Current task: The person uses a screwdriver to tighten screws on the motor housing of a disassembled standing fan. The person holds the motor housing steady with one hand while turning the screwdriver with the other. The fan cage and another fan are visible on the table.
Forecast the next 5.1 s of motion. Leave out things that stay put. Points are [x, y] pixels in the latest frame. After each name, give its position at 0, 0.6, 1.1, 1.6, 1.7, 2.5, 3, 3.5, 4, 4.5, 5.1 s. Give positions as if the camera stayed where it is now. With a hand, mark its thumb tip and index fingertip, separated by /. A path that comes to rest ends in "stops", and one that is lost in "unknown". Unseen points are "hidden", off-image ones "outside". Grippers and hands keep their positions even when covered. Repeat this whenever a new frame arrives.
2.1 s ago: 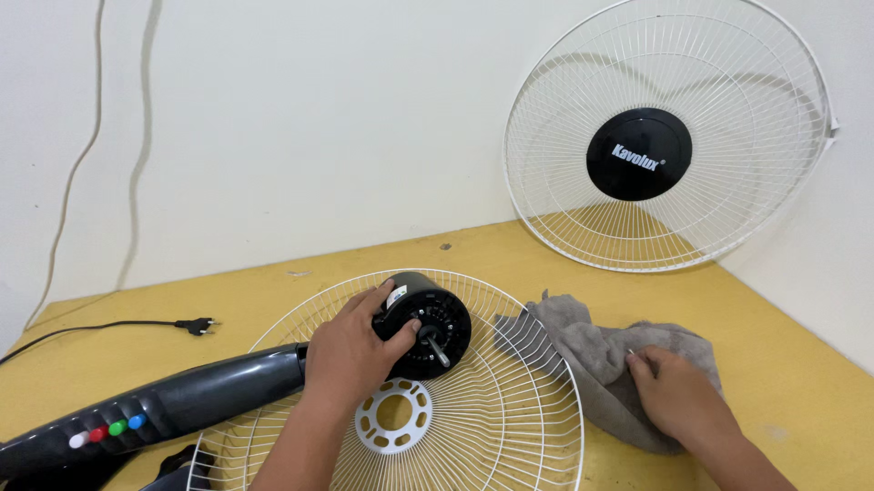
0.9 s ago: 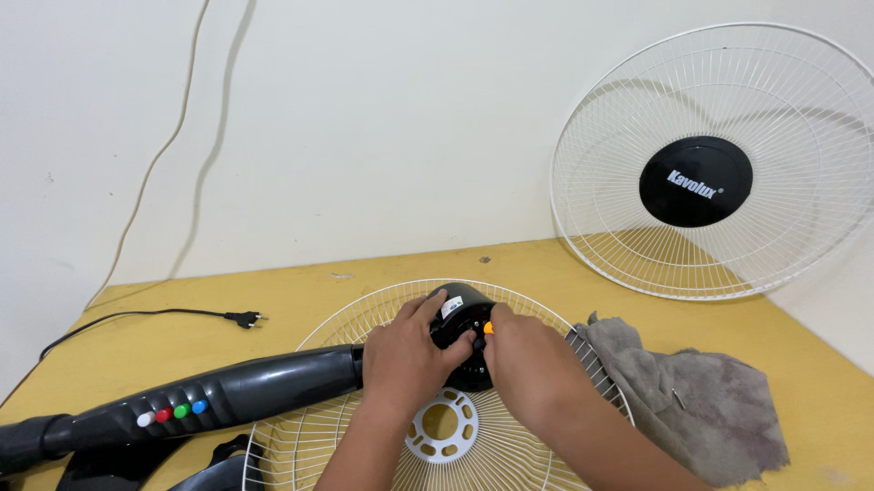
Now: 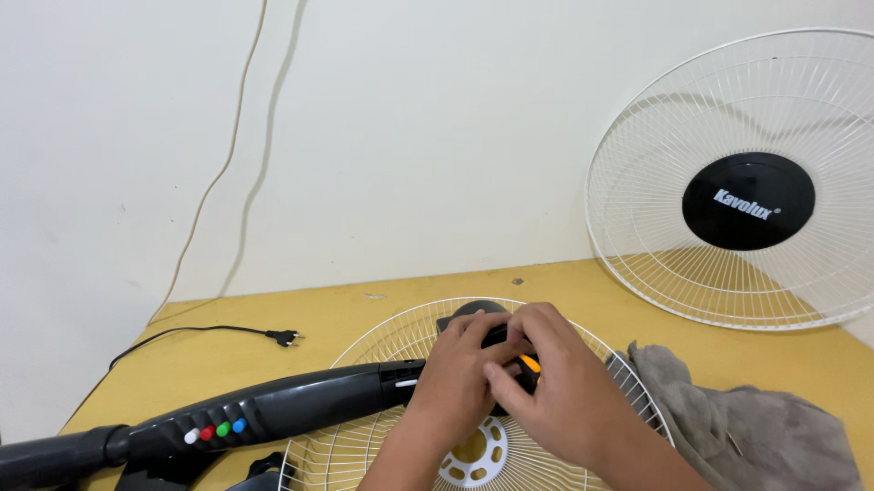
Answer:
black and orange screwdriver: [527, 363] [530, 365] [531, 366] [539, 366] [539, 361] [543, 373] [534, 367] stops
right hand: [502, 369]/[517, 342] [519, 383]/[551, 372] [516, 382]/[559, 388] [529, 370]/[557, 385] [530, 365]/[562, 390] [527, 371]/[555, 397] [528, 374]/[552, 403] [525, 377]/[557, 396] [534, 374]/[557, 386] [536, 370]/[556, 388] [531, 376]/[558, 386]

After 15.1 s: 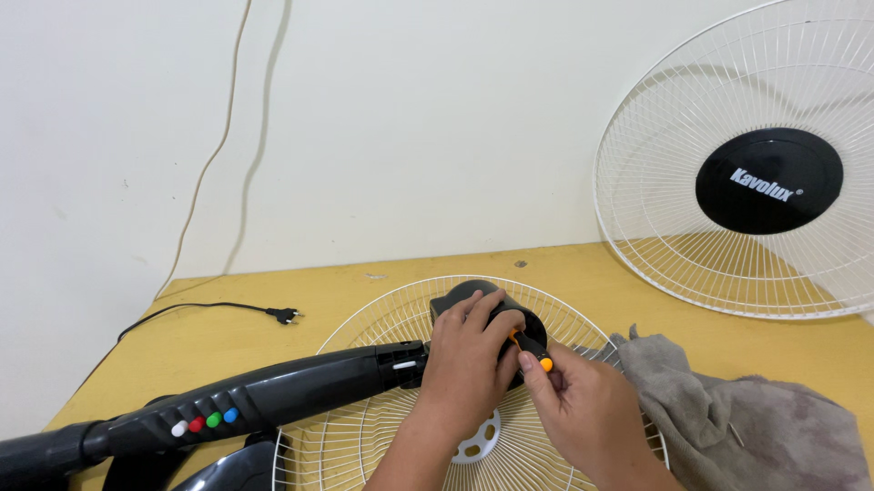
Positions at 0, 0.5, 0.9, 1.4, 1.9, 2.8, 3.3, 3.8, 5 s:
right hand: [523, 362]/[547, 381] [526, 365]/[547, 358] [524, 360]/[547, 365] [536, 363]/[549, 366] [531, 362]/[552, 370] [533, 362]/[557, 362] [536, 358]/[554, 368] [532, 362]/[552, 380] [528, 361]/[551, 366]

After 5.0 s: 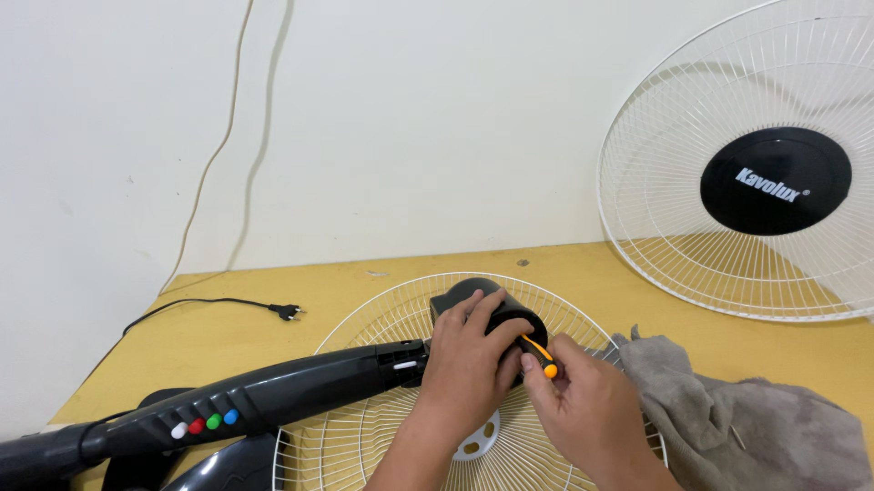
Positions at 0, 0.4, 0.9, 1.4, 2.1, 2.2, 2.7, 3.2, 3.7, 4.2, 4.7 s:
black and orange screwdriver: [537, 353] [537, 363] [534, 365] [538, 358] [539, 364] [540, 362] [543, 373] [537, 368] stops
left hand: [521, 353]/[527, 322] [515, 360]/[534, 321] [515, 365]/[533, 322] [522, 358]/[533, 327] [518, 360]/[535, 326] [522, 361]/[535, 325] [527, 367]/[534, 333] [521, 361]/[529, 322] [517, 364]/[517, 314] [519, 363]/[523, 317] [517, 357]/[530, 340]
right hand: [527, 362]/[549, 367] [519, 361]/[546, 365] [516, 368]/[549, 374] [531, 360]/[555, 360] [523, 373]/[547, 354] [524, 368]/[546, 354] [528, 367]/[554, 367] [526, 381]/[551, 376] [528, 377]/[545, 378] [521, 386]/[548, 374] [538, 364]/[546, 370]

